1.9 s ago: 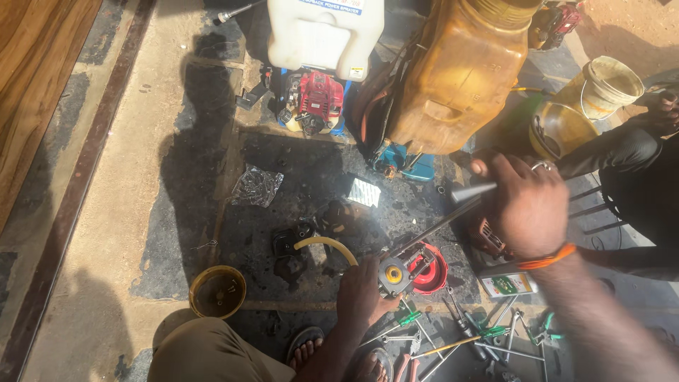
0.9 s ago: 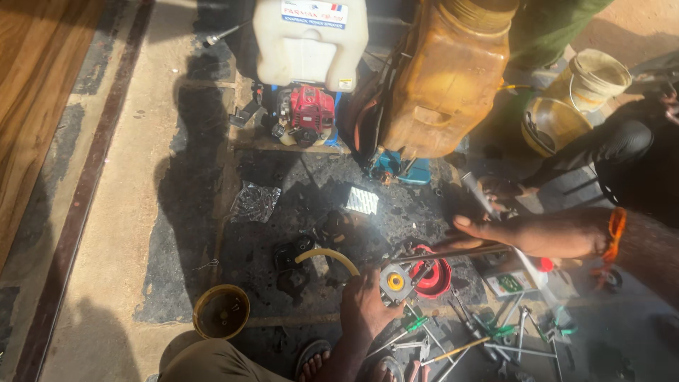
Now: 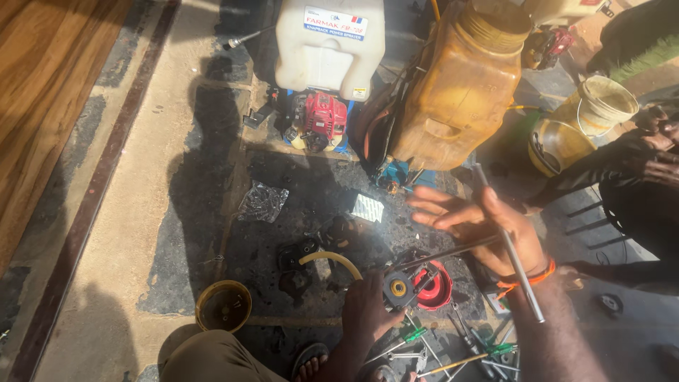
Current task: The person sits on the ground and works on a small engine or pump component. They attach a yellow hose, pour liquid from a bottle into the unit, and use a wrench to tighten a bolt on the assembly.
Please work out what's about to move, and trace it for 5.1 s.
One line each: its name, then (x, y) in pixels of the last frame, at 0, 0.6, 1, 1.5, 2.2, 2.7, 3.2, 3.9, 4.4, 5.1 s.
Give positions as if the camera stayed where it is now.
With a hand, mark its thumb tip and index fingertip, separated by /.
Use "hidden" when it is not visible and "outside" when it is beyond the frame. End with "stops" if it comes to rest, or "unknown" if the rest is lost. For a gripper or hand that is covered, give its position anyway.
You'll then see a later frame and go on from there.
metal T-handle socket wrench: (477, 244) (464, 239) (451, 228) (445, 237) (440, 240) (411, 196) (543, 251) (643, 367) (561, 319) (535, 365)
metal pump assembly with yellow hose: (388, 285) (390, 286) (394, 288) (395, 284) (393, 287) (391, 287) (381, 277) (363, 264) (363, 264) (369, 273)
left hand: (405, 310)/(386, 271) (407, 309)/(383, 273) (409, 310)/(385, 273) (410, 306)/(385, 274) (408, 308)/(383, 270) (405, 304)/(382, 265) (403, 305)/(384, 266) (378, 305)/(391, 268) (367, 302)/(386, 274) (400, 309)/(390, 257)
right hand: (487, 193)/(441, 228) (497, 217)/(485, 204) (481, 186)/(504, 186) (452, 224)/(436, 212) (486, 259)/(470, 214) (484, 185)/(476, 193) (653, 240)/(568, 249) (659, 297)/(611, 295) (548, 288)/(530, 302) (506, 292)/(500, 307)

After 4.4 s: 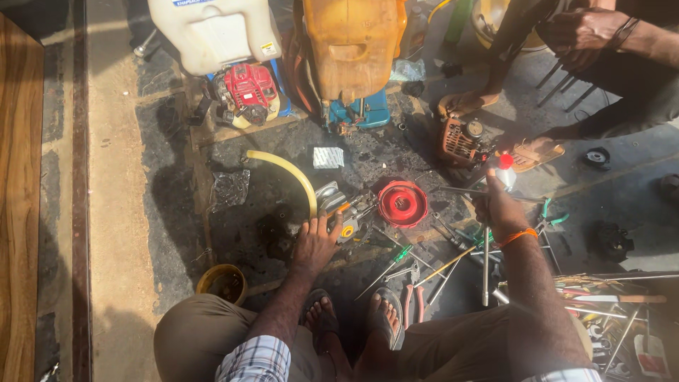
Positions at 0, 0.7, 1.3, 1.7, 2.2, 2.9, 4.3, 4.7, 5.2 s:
metal T-handle socket wrench: (480, 194) (467, 242) (467, 242) hidden hidden hidden hidden hidden hidden
metal pump assembly with yellow hose: (336, 215) (336, 220) (340, 219) (340, 219) (340, 219) (339, 207) (343, 225) (350, 212) (347, 216)
crumpled white cleaning rag: hidden hidden hidden hidden (535, 266) (358, 227) (361, 206) (372, 228) (358, 242)
left hand: (335, 244)/(339, 213) (350, 237)/(326, 195) (274, 227)/(257, 225) (289, 224)/(272, 221) (325, 214)/(294, 202) (338, 211)/(311, 206) (329, 203)/(309, 195) (335, 201)/(313, 191) (328, 202)/(302, 187)
right hand: (491, 175)/(481, 194) (472, 195)/(471, 211) (471, 221)/(459, 239) (437, 256)/(436, 268) (533, 281)/(537, 280) (356, 243)/(361, 238) (366, 216)/(374, 212) (384, 241)/(384, 231) (367, 255)/(364, 243)

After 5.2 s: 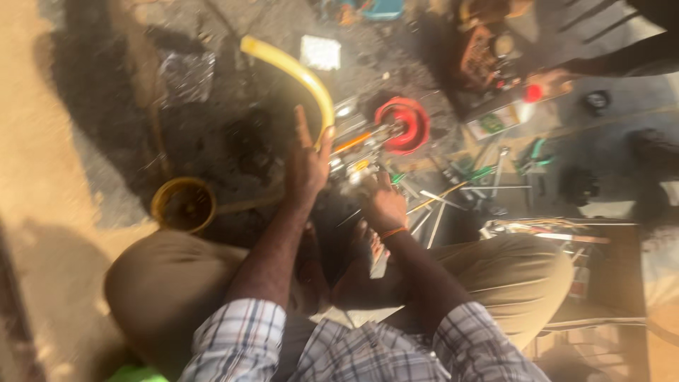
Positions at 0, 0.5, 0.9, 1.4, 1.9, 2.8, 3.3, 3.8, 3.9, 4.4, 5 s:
metal pump assembly with yellow hose: (351, 149) (341, 151) (340, 142) (332, 150) (332, 154) (332, 154) (341, 154) (346, 153) (346, 151) (341, 148) (363, 180)
crumpled white cleaning rag: (362, 181) (373, 150) (361, 169) (352, 180) (400, 151) (369, 180) (396, 205) (400, 227) stops
left hand: (331, 130)/(296, 105) (326, 131)/(295, 111) (326, 130)/(304, 118) (313, 140)/(295, 138) (365, 191)/(379, 196) (360, 198)/(378, 209) (332, 164)/(312, 160) (319, 153)/(297, 155) (318, 151)/(299, 153) (313, 151)/(305, 147) (332, 171)/(330, 159)
right hand: (365, 193)/(363, 179) (375, 166)/(387, 155) (371, 176)/(366, 172) (367, 179)/(361, 165) (410, 150)/(416, 140) (371, 187)/(370, 177) (389, 194)/(398, 189) (389, 130)/(398, 119) (384, 130)/(395, 117) (377, 131)/(394, 106) (386, 205)/(435, 127)

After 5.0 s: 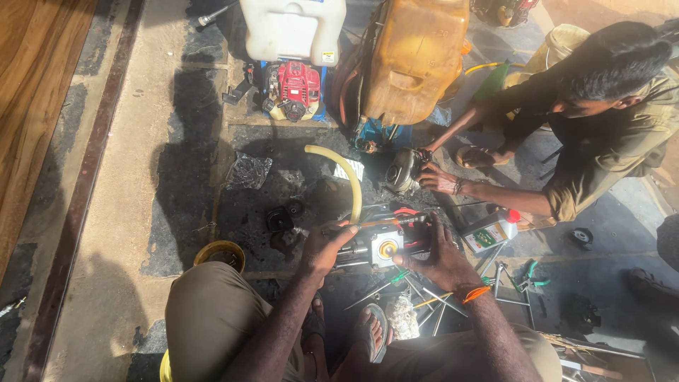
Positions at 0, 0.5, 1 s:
metal pump assembly with yellow hose: (377, 240) (383, 251) (391, 249)
left hand: (354, 230)/(352, 225) (368, 239)/(363, 228) (362, 227)/(358, 216)
right hand: (394, 260)/(431, 210) (399, 280)/(404, 231) (402, 286)/(421, 238)

